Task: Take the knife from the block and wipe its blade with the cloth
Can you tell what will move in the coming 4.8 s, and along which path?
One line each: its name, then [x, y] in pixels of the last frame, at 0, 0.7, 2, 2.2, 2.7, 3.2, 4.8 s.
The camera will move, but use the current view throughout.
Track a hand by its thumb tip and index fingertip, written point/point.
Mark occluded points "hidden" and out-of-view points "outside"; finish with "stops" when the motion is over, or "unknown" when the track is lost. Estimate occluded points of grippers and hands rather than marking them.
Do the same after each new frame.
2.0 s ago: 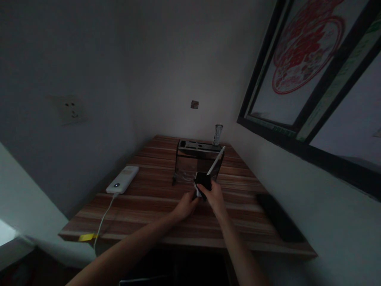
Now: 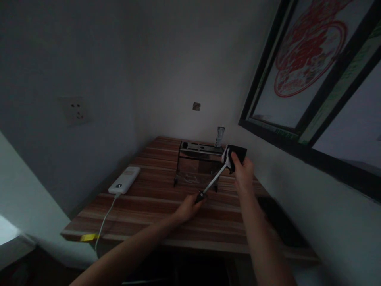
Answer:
long knife with black handle: [215, 178] [211, 176] [214, 179] [215, 179] [213, 179] [210, 172] [215, 180]
black and white cloth: [235, 157] [205, 186] [224, 169] [231, 162] [234, 155] [206, 179] [221, 174]
right hand: [232, 152]/[230, 155] [201, 186]/[202, 182] [221, 166]/[221, 166] [227, 160]/[227, 160] [230, 151]/[229, 153] [203, 179]/[203, 178] [218, 172]/[217, 173]

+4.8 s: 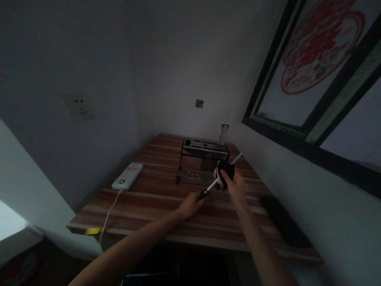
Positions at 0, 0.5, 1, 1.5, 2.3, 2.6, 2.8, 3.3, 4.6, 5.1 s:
black and white cloth: [225, 172] [242, 159] [242, 158] [210, 183] [210, 186] [213, 184] [221, 179] [242, 164] [224, 189] [224, 190]
right hand: [222, 170]/[220, 171] [239, 156]/[237, 155] [239, 156]/[237, 155] [208, 183]/[209, 181] [206, 187]/[207, 184] [209, 183]/[210, 181] [217, 178]/[217, 178] [239, 161]/[239, 160] [228, 187]/[226, 185] [226, 188]/[223, 184]

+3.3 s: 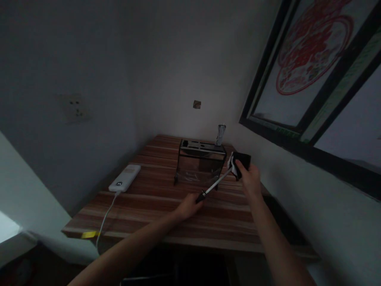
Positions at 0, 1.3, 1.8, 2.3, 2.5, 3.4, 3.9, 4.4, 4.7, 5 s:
long knife with black handle: [219, 180] [218, 179] [219, 180] [224, 186] [224, 186] [216, 183] [217, 187] [215, 186] [216, 183] [216, 181]
black and white cloth: [239, 164] [222, 189] [222, 190] [213, 190] [213, 190] [226, 179] [244, 176] [234, 178] [216, 184] [208, 187]
left hand: [203, 201]/[203, 205] [203, 199]/[203, 198] [202, 199]/[205, 194] [202, 203]/[204, 201] [202, 204]/[205, 200] [200, 196]/[201, 193] [201, 199]/[201, 195] [200, 199]/[198, 196] [200, 198]/[198, 195] [196, 199]/[198, 190]
right hand: [236, 161]/[236, 160] [226, 187]/[223, 185] [223, 188]/[221, 184] [208, 192]/[210, 188] [207, 192]/[209, 188] [223, 176]/[221, 175] [246, 173]/[243, 171] [234, 174]/[232, 173] [215, 181]/[212, 179] [202, 188]/[204, 185]

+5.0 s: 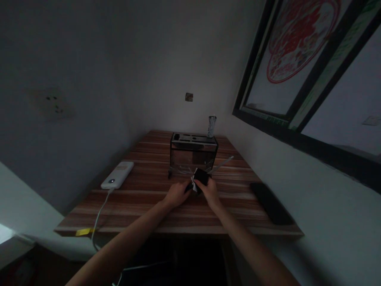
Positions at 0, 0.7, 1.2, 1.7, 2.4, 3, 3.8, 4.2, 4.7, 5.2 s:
black and white cloth: [201, 178] [201, 178] [214, 173] [234, 170] [229, 170] [199, 179] [202, 176] [214, 172] [234, 169] [222, 170]
right hand: [195, 180]/[197, 176] [196, 178]/[198, 176] [212, 170]/[209, 170] [236, 166]/[234, 166] [230, 166]/[227, 165] [193, 181]/[195, 175] [197, 178]/[199, 174] [210, 170]/[210, 167] [234, 165]/[236, 163] [222, 167]/[221, 165]

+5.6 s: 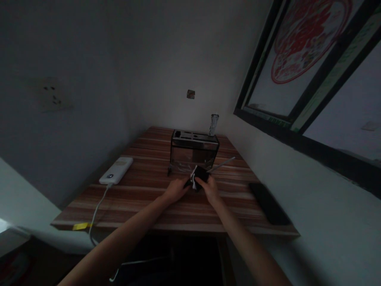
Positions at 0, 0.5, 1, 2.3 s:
long knife with black handle: [210, 171] [209, 171] [210, 170] [211, 178]
black and white cloth: [200, 176] [199, 176] [200, 177] [237, 170]
right hand: [196, 178]/[197, 174] [194, 179]/[195, 174] [195, 177]/[196, 175] [240, 168]/[238, 166]

